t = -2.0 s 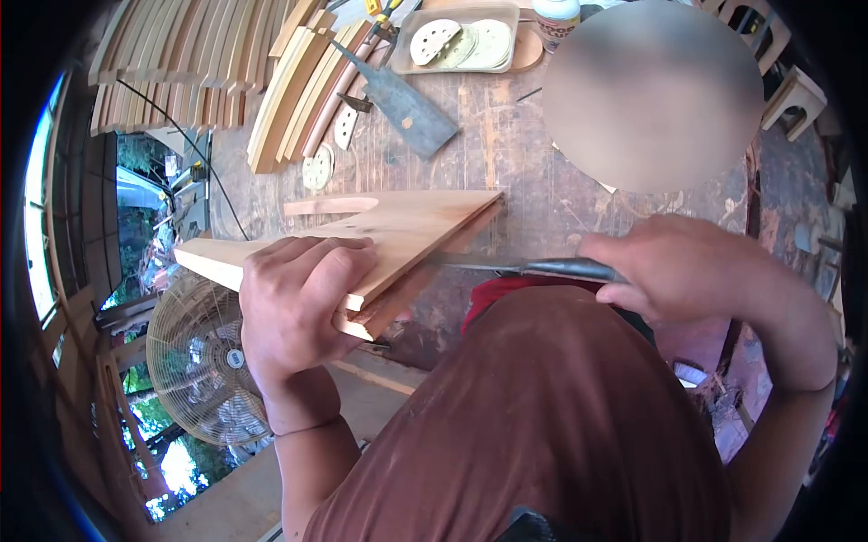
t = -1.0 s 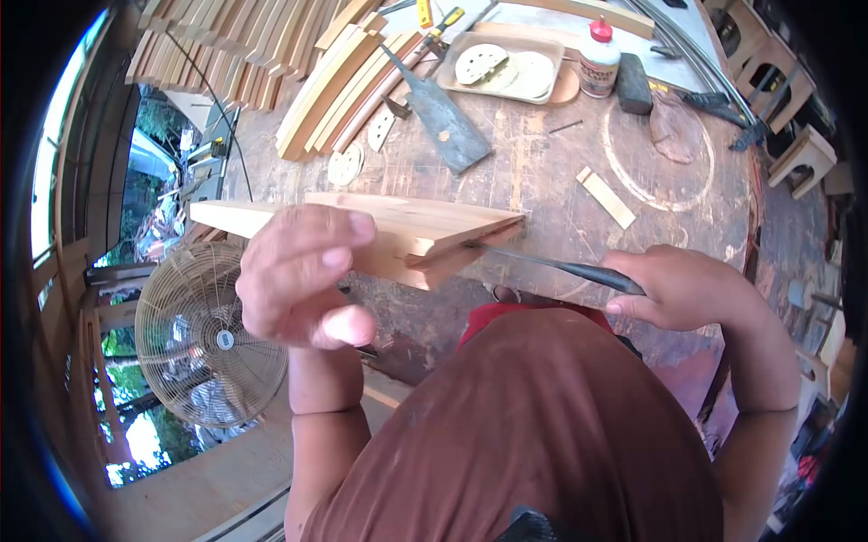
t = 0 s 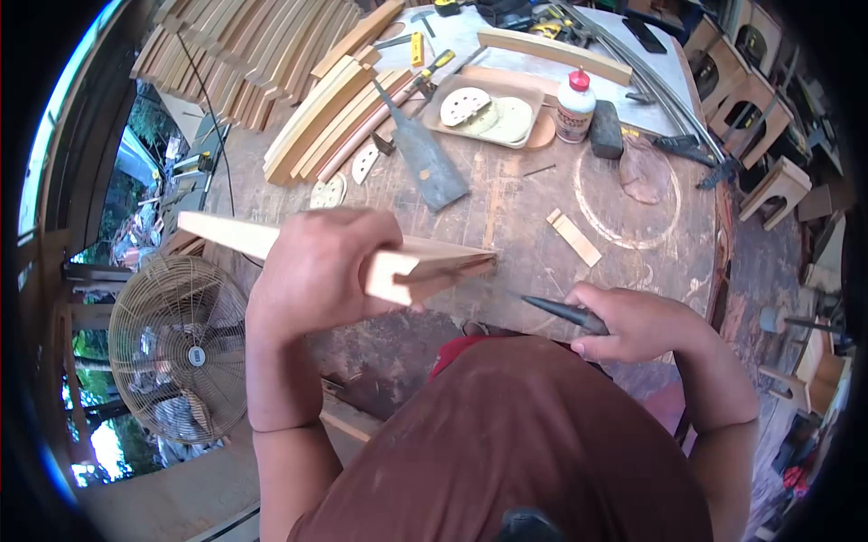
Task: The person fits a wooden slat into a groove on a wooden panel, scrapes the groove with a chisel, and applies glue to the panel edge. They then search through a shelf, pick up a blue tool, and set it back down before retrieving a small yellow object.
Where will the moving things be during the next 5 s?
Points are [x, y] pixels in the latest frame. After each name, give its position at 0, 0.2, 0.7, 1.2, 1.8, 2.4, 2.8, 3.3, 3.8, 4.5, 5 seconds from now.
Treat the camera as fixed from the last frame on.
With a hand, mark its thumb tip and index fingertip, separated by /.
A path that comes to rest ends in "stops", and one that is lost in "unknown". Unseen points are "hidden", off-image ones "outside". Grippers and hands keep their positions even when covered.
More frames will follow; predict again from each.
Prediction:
arched wooden panel with groove: [393, 257] [388, 261] [380, 273] [377, 273] [370, 265] [366, 254] [364, 247] [360, 270] [362, 272] [357, 268] [351, 266]
black-handled chisel: [532, 301] [532, 313] [536, 298] [523, 316] [512, 302] [512, 288] [523, 290] [514, 305] [500, 332] [489, 327] [512, 290]
left hand: [409, 305]/[387, 236] [402, 297]/[398, 246] [381, 299]/[391, 257] [381, 301]/[395, 255] [381, 287]/[386, 241] [398, 277]/[379, 219] [401, 271]/[384, 213] [377, 306]/[379, 269] [383, 312]/[381, 279] [384, 323]/[363, 273] [381, 306]/[370, 259]
right hand: [578, 339]/[579, 311] [582, 356]/[555, 317] [594, 316]/[568, 299] [574, 345]/[557, 314] [569, 330]/[553, 304] [568, 319]/[551, 291] [575, 317]/[554, 288] [578, 322]/[555, 305] [550, 363]/[535, 332] [542, 358]/[530, 328] [559, 311]/[542, 295]

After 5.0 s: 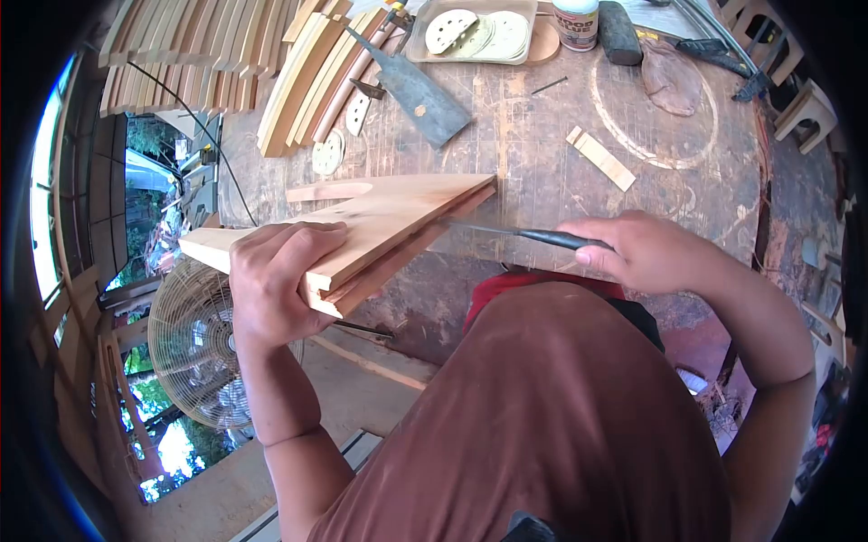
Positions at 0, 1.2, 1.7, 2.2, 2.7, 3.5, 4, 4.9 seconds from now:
arched wooden panel with groove: [358, 225] [404, 183] [404, 183] [402, 184] [403, 184] [373, 185] [361, 183] [353, 195]
black-handled chisel: [526, 233] [532, 197] [512, 227] [527, 214] [538, 199] [520, 199] [522, 188] [531, 196]
left hand: [365, 279]/[336, 232] [373, 242]/[335, 181] [369, 228]/[335, 166] [368, 229]/[337, 165] [373, 238]/[338, 175] [377, 250]/[334, 183] [369, 243]/[329, 176] [358, 245]/[330, 216]
right hand: [585, 257]/[565, 235] [581, 206]/[556, 186] [557, 251]/[543, 225] [582, 236]/[564, 215] [601, 215]/[589, 193] [580, 211]/[557, 187] [583, 193]/[551, 173] [590, 196]/[563, 176]

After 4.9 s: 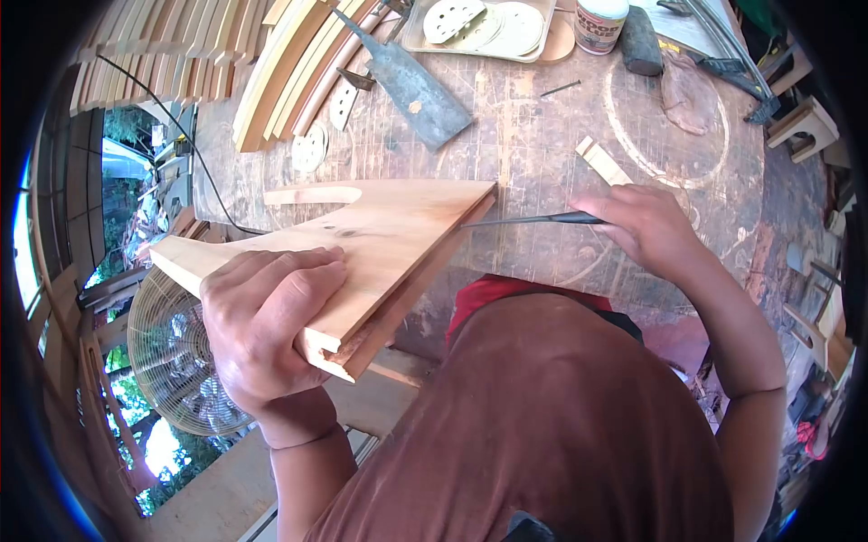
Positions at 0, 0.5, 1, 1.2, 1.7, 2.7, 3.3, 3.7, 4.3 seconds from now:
arched wooden panel with groove: [358, 247] [366, 265] [346, 296] [288, 323] [226, 523] [143, 371] [158, 315] [164, 273] [162, 290]
black-handled chisel: [542, 218] [574, 240] [601, 215] [586, 210] stops
left hand: [368, 311]/[330, 274] [378, 336]/[333, 286] [403, 341]/[298, 290] [295, 366]/[176, 282] [134, 540]/[58, 416] unknown
right hand: [607, 225]/[581, 202] [602, 270]/[599, 263] [622, 250]/[631, 233] [583, 269]/[604, 205] [519, 457]/[481, 502] [274, 442]/[190, 471] [263, 496]/[155, 510] [246, 472]/[129, 458] [262, 474]/[116, 478]

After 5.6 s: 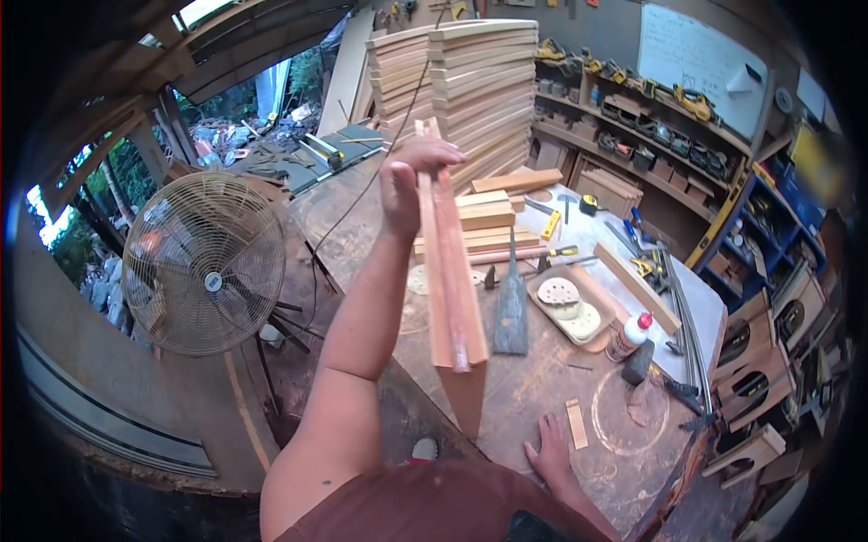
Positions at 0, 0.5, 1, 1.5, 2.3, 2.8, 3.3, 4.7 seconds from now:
arched wooden panel with groove: [452, 278] [449, 269] [420, 291] [432, 294] [412, 298] [434, 280] [437, 268] [464, 288]
black-handled chisel: [569, 475] [569, 475] [569, 475] [569, 475] [569, 475] [569, 475] [569, 475] [556, 424]
left hand: [390, 168]/[456, 159] [370, 180]/[445, 150] [351, 189]/[422, 148] [367, 169]/[441, 143] [351, 169]/[422, 145] [359, 176]/[429, 146] [353, 179]/[424, 142] [402, 124]/[449, 129]
right hand: [523, 444]/[541, 414] [531, 435]/[540, 419] [532, 436]/[541, 421] [533, 436]/[542, 423] [533, 436]/[540, 422] [531, 435]/[538, 420] [531, 435]/[538, 421] [553, 437]/[548, 432]

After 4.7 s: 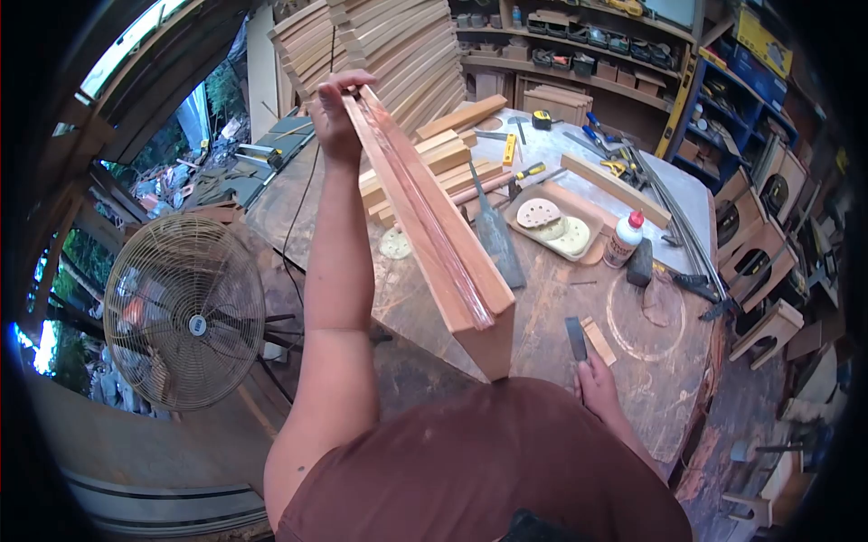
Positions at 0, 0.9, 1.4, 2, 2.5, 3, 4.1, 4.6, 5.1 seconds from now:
arched wooden panel with groove: [438, 237] [388, 242] [355, 257] [380, 251] [430, 220] [432, 205] [491, 181] [531, 237] [537, 238]
black-handled chisel: [579, 350] [569, 374] [575, 357] [580, 351] [585, 372] [590, 336] [592, 351] stops
left hand: [314, 87]/[369, 77] [302, 88]/[353, 80] [282, 103]/[329, 85] [274, 117]/[327, 97] [297, 93]/[359, 86] [253, 82]/[300, 80] [392, 169]/[407, 175] [450, 233]/[447, 237] [448, 232]/[443, 231]
right hand: [580, 363]/[573, 359] [583, 332]/[568, 321] [602, 334]/[566, 321] [582, 332]/[576, 339] [588, 345]/[587, 346] [589, 351]/[602, 342] [519, 305]/[531, 299] [565, 320]/[561, 322] [578, 326]/[593, 317]

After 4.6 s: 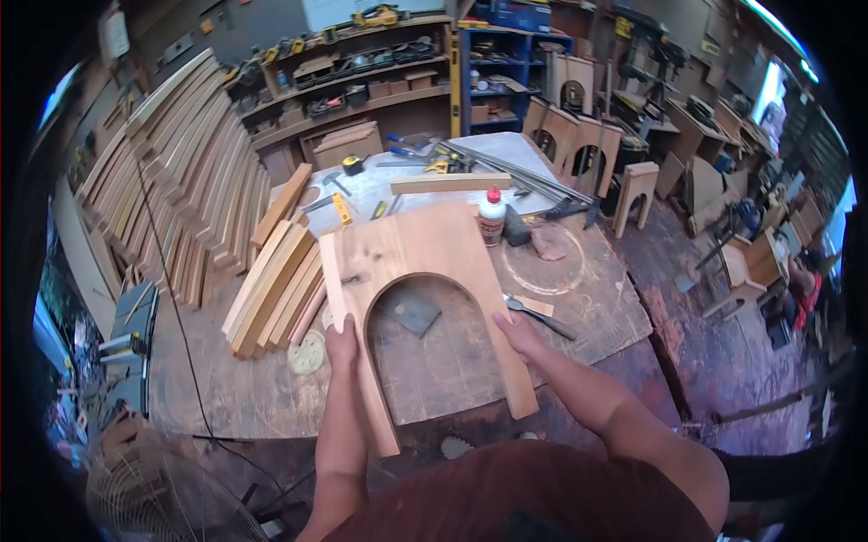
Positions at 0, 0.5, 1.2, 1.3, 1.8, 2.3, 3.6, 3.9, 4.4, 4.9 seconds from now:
arched wooden panel with groove: [418, 268] [424, 266] [444, 266] [444, 266] [444, 266] [444, 266] hidden hidden hidden hidden
left hand: [347, 314]/[345, 319] [346, 314]/[340, 316] [684, 322]/[679, 312] [679, 310]/[671, 305] [657, 212]/[649, 212] [597, 152]/[587, 152] [457, 142]/[443, 145] [462, 144]/[449, 148] [464, 144]/[450, 147] [470, 144]/[458, 149]
right hand: [497, 310]/[492, 315] [511, 306]/[512, 292] [700, 307]/[690, 301] [695, 297]/[685, 291] [705, 303]/[708, 310] [632, 198]/[631, 198] [446, 175]/[446, 180] [428, 196]/[429, 201] [426, 212]/[428, 218] [440, 219]/[442, 223]

